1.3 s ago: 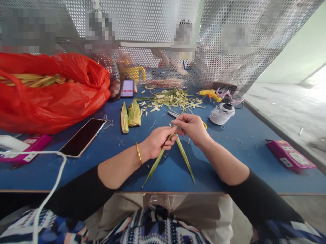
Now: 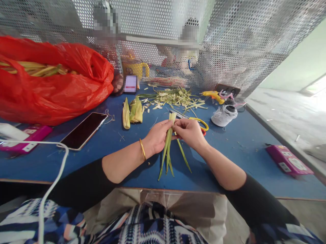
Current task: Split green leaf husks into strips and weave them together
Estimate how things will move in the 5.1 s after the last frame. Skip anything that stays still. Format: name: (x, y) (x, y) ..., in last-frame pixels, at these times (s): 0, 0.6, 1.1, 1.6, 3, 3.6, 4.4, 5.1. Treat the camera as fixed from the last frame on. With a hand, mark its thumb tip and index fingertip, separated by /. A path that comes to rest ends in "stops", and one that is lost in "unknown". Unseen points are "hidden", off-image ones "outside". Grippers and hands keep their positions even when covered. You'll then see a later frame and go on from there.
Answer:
bunch of green leaf strips: (168, 142) (161, 145) (166, 141) (168, 140) (182, 108) (180, 117) (159, 129) (158, 129)
left hand: (175, 122)/(181, 122) (163, 120)/(166, 121) (168, 119)/(174, 118) (168, 117)/(171, 119) (169, 114)/(166, 123) (176, 118)/(175, 127) (170, 117)/(172, 122) (172, 116)/(173, 121)
right hand: (173, 127)/(177, 132) (179, 135)/(179, 137) (171, 130)/(175, 134) (169, 127)/(175, 133) (205, 102)/(205, 111) (190, 108)/(190, 113) (204, 124)/(206, 125) (196, 122)/(194, 121)

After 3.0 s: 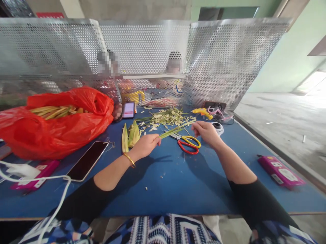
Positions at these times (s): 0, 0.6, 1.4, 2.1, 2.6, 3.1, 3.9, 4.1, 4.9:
bunch of green leaf strips: (171, 132) (169, 140) (153, 152) (152, 153) (146, 155) (146, 157) (148, 158) (148, 159) (154, 164)
spool of white string: (217, 129) (217, 129) (217, 129) (217, 129) (217, 129) (217, 129) (207, 131) (195, 128) (185, 136)
left hand: (160, 138)/(159, 147) (167, 142)/(167, 149) (162, 140)/(164, 145) (163, 139)/(164, 145) (158, 141)/(158, 145) (158, 142)/(158, 146) (159, 146)/(159, 149) (160, 147)/(160, 151) (165, 149)/(166, 150)
right hand: (190, 124)/(192, 132) (175, 134)/(178, 136) (196, 141)/(198, 141) (188, 140)/(187, 139) (184, 117)/(184, 117) (198, 136)/(196, 138) (185, 142)/(183, 143) (178, 148)/(178, 150) (163, 162)/(162, 163)

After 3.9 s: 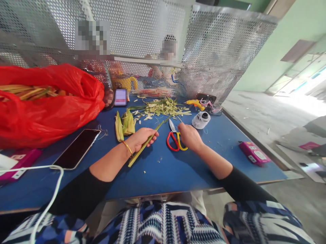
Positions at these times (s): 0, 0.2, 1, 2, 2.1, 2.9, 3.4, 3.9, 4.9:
bunch of green leaf strips: (145, 144) (146, 145) (151, 151) (151, 145) (152, 145) (153, 152) (150, 150) (147, 148) (140, 140)
red and yellow scissors: (175, 138) (175, 138) (175, 138) (175, 138) (175, 138) (175, 138) (175, 138) (175, 138) (197, 153)
spool of white string: (201, 120) (192, 116) (182, 123) (182, 123) (182, 123) (182, 123) (197, 138) (202, 126) (198, 124)
left hand: (156, 133)/(157, 136) (157, 134)/(158, 138) (161, 136)/(163, 137) (153, 129)/(157, 130) (156, 130)/(160, 132) (163, 136)/(164, 138) (160, 133)/(161, 135) (158, 133)/(161, 135) (149, 126)/(151, 128)
right hand: (181, 130)/(178, 131) (175, 135)/(173, 137) (161, 148)/(159, 149) (182, 129)/(186, 133) (178, 132)/(182, 137) (173, 128)/(172, 127) (185, 131)/(188, 131) (196, 125)/(202, 118) (190, 156)/(188, 150)

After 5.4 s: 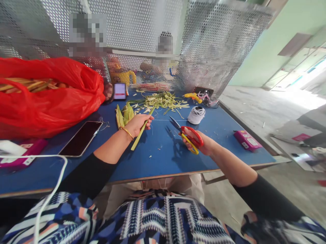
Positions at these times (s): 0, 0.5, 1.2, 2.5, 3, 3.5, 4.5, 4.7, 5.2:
bunch of green leaf strips: (142, 131) (141, 129) (149, 133) (145, 131) (148, 122) (147, 120) (148, 129) (152, 122) (142, 127)
red and yellow scissors: (187, 136) (181, 133) (178, 131) stops
left hand: (150, 117)/(153, 119) (151, 116)/(153, 118) (165, 121)/(163, 127) (158, 116)/(161, 119) (153, 120)/(156, 126) (154, 116)/(157, 122) (158, 130)/(158, 136) (159, 120)/(160, 127) (153, 122)/(154, 128)
right hand: (180, 128)/(180, 136) (182, 134)/(183, 131) (160, 116)/(163, 120) (163, 114)/(167, 119) (164, 118)/(166, 121) (162, 119)/(166, 123) (161, 118)/(167, 123) (165, 112)/(169, 116) (156, 126)/(159, 131)

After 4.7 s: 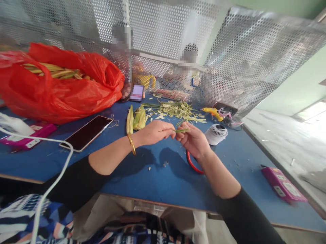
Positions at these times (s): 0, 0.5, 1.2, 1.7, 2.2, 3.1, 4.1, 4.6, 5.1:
bunch of green leaf strips: (163, 132) (151, 135) (154, 127) (156, 130) (151, 135) (152, 137) (158, 143) (155, 148) (155, 149)
left hand: (172, 132)/(172, 140) (164, 131)/(164, 138) (166, 124)/(167, 131) (164, 129)/(165, 136) (165, 130)/(165, 137) (166, 131)/(166, 138) (176, 135)/(175, 141) (173, 136)/(172, 135) (167, 131)/(170, 133)
right hand: (181, 125)/(184, 130) (166, 138)/(169, 144) (174, 129)/(175, 134) (174, 131)/(174, 139) (169, 134)/(171, 141) (173, 131)/(176, 136) (177, 132)/(181, 134) (174, 128)/(176, 134) (173, 132)/(173, 131)

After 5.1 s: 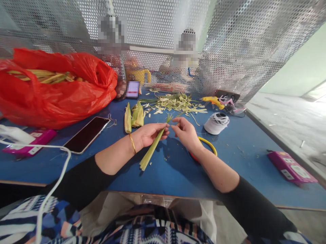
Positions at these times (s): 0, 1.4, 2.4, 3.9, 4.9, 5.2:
left hand: (165, 125)/(168, 126) (166, 133)/(168, 129) (166, 129)/(166, 131) (170, 135)/(170, 134) (168, 133)/(167, 131) (166, 134)/(167, 132)
right hand: (171, 126)/(171, 125) (172, 128)/(173, 130) (173, 127)/(173, 130) (166, 126)/(168, 130) (168, 134)/(170, 136) (170, 132)/(164, 129)

